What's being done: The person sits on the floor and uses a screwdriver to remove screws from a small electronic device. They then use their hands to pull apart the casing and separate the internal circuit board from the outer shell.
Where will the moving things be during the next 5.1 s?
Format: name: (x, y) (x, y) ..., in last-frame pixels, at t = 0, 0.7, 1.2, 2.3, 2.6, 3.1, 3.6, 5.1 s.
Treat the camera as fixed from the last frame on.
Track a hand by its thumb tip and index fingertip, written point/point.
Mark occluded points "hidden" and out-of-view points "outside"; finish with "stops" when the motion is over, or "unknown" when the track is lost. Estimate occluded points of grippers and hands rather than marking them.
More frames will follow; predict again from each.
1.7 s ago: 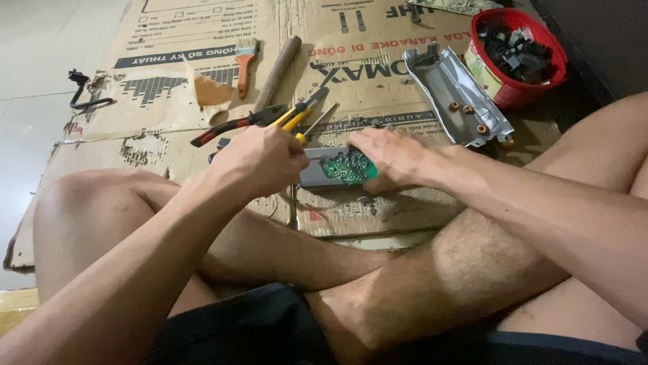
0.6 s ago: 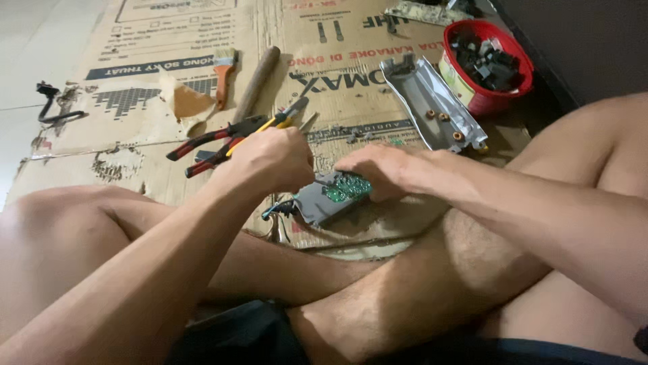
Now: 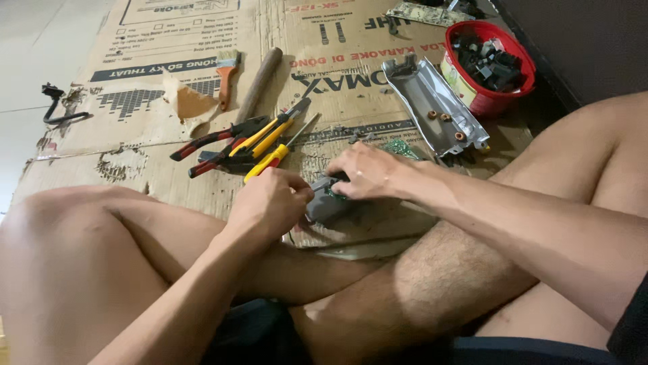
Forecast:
circuit board with grey coating: (336, 198) (336, 198) (341, 196) (344, 193) (347, 196) (336, 198) (334, 198) (348, 192)
left hand: (312, 195)/(316, 198) (309, 197)/(313, 200) (317, 180)/(319, 182) (317, 194)/(324, 197) (322, 188)/(329, 186) (306, 190)/(311, 195) (308, 170)/(300, 178) (315, 200)/(319, 196)
right hand: (336, 186)/(324, 172) (333, 175)/(325, 173) (338, 175)/(333, 176) (336, 175)/(325, 174) (333, 177)/(324, 175) (334, 190)/(328, 179) (334, 194)/(327, 178) (334, 144)/(340, 145)

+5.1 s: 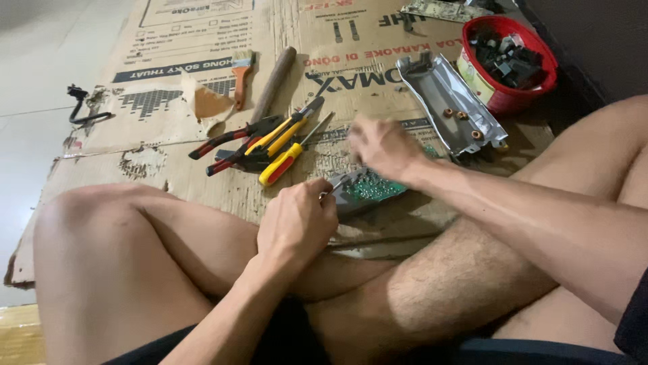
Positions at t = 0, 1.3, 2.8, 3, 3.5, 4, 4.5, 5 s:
circuit board with grey coating: (362, 191) (359, 149) (373, 177) (379, 176) (365, 176) (367, 176) (365, 161) (370, 173)
slim metal-shaft screwdriver: (330, 192) (304, 161) (378, 253) (383, 243) (383, 249) (358, 190) (359, 170) (364, 181)
left hand: (329, 198)/(333, 194) (295, 179)/(297, 179) (354, 234)/(350, 239) (350, 233)/(347, 238) (342, 232)/(342, 225) (352, 196)/(336, 211) (348, 179)/(346, 184) (344, 186)/(341, 196)
right hand: (348, 142)/(354, 143) (374, 157)/(383, 133) (400, 193)/(392, 161) (427, 192)/(422, 168) (408, 183)/(409, 172) (394, 187)/(396, 167) (393, 162)/(383, 160) (383, 181)/(380, 167)

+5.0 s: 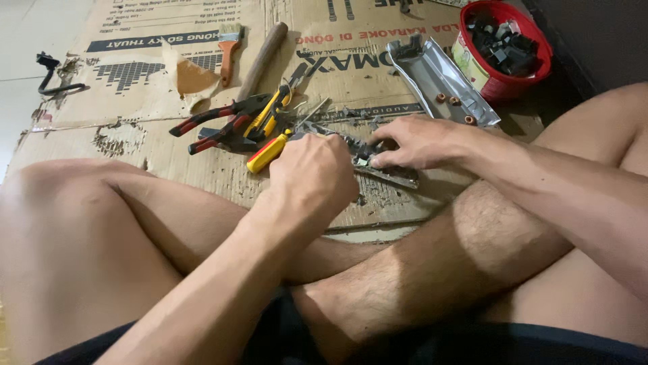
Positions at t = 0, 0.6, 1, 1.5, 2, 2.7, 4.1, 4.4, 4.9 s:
circuit board with grey coating: (361, 155) (349, 160) (354, 157) (354, 155) (357, 152) (310, 139) (354, 149) (355, 155) (354, 165)
slim metal-shaft screwdriver: (355, 162) (349, 181) (341, 160) (343, 156) (354, 153) hidden (364, 147) (357, 153) (355, 163)
left hand: (334, 167)/(331, 177) (336, 185)/(334, 191) (333, 172)/(336, 175) (333, 168)/(335, 168) (334, 165)/(335, 171) (375, 159)/(369, 162) (357, 163)/(358, 164) (355, 168)/(354, 166) (350, 178)/(354, 175)
right hand: (375, 164)/(371, 150) (374, 183)/(383, 159) (373, 188)/(389, 170) (368, 176)/(380, 151) (367, 185)/(386, 161) (368, 152)/(369, 156) (389, 167)/(385, 162) (364, 145)/(359, 138) (366, 145)/(362, 146)

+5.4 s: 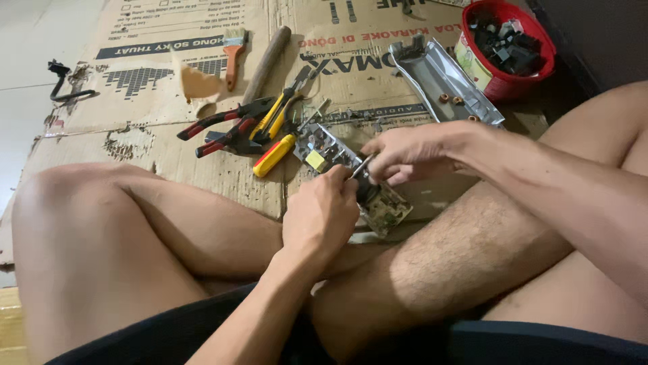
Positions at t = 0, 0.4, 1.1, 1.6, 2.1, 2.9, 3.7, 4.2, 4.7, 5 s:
circuit board with grey coating: (354, 177) (354, 182) (354, 128) (358, 140) (359, 139) (359, 128) (361, 118) (357, 135) (349, 132) (339, 112)
slim metal-shaft screwdriver: (359, 168) (338, 151) (347, 138) (355, 147) (358, 145) hidden hidden (352, 98) (353, 113) (374, 121)
left hand: (351, 185)/(352, 179) (340, 159)/(337, 161) (339, 152)/(341, 157) (347, 166)/(353, 168) (347, 169)/(359, 166) (360, 163)/(356, 168) (371, 149)/(367, 152) (367, 136)/(343, 131) (360, 138)/(341, 142) (357, 146)/(351, 148)
right hand: (376, 185)/(362, 160) (364, 169)/(365, 173) (350, 161)/(365, 141) (369, 154)/(376, 148) (377, 146)/(382, 171) (373, 171)/(378, 148) (369, 162)/(375, 149) (358, 196)/(380, 178) (351, 189)/(369, 176) (356, 194)/(371, 194)

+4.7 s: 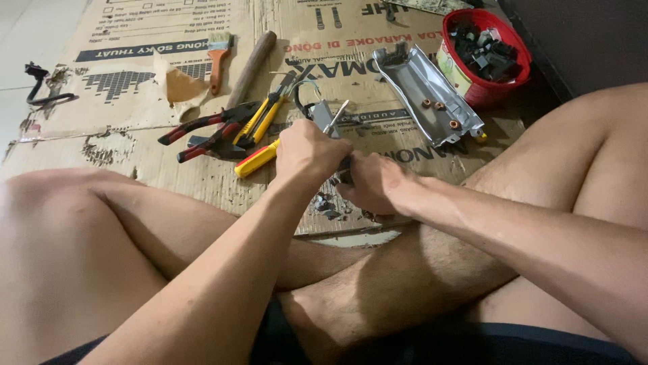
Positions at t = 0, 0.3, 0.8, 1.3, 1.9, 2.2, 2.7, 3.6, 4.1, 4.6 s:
circuit board with grey coating: (332, 137) (321, 117) (336, 148) (336, 145) (329, 133) (336, 140) (336, 140) (337, 133) (334, 120) (335, 134)
slim metal-shaft screwdriver: (334, 119) (355, 127) hidden hidden hidden (331, 151) hidden hidden hidden (321, 130)
left hand: (341, 143)/(324, 147) (339, 151)/(334, 153) (314, 171)/(313, 159) (331, 182)/(334, 177) (345, 152)/(337, 164) (335, 170)/(331, 170) (330, 175)/(331, 179) (339, 172)/(338, 173) (348, 155)/(338, 157) (321, 156)/(315, 138)
right hand: (335, 194)/(352, 180) (340, 198)/(354, 198) (349, 187)/(368, 170) (345, 188)/(359, 155) (345, 184)/(352, 159) (345, 188)/(356, 155) (346, 183)/(359, 152) (347, 188)/(362, 156) (362, 193)/(359, 175) (355, 184)/(368, 170)

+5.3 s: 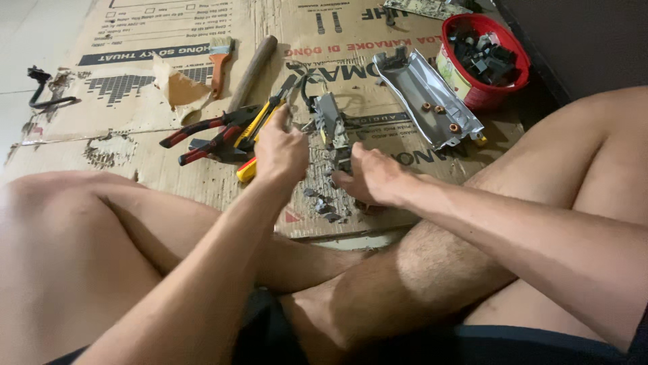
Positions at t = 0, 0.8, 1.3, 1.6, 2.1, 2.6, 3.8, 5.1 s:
circuit board with grey coating: (336, 144) (334, 126) (336, 131) (337, 134) (336, 132) (331, 117) (339, 127) (332, 121)
slim metal-shaft screwdriver: (287, 104) hidden hidden hidden hidden hidden (348, 140) hidden
left hand: (295, 132)/(295, 111) (354, 152)/(347, 156) (351, 164)/(352, 178) (346, 169)/(344, 180) (350, 165)/(351, 179) (353, 152)/(352, 162) (355, 155)/(342, 165) (354, 152)/(346, 166)
right hand: (346, 158)/(359, 170) (347, 183)/(356, 157) (344, 177)/(354, 150) (350, 188)/(359, 163) (348, 182)/(356, 160) (345, 175)/(353, 168) (358, 172)/(353, 152) (345, 165)/(351, 179)

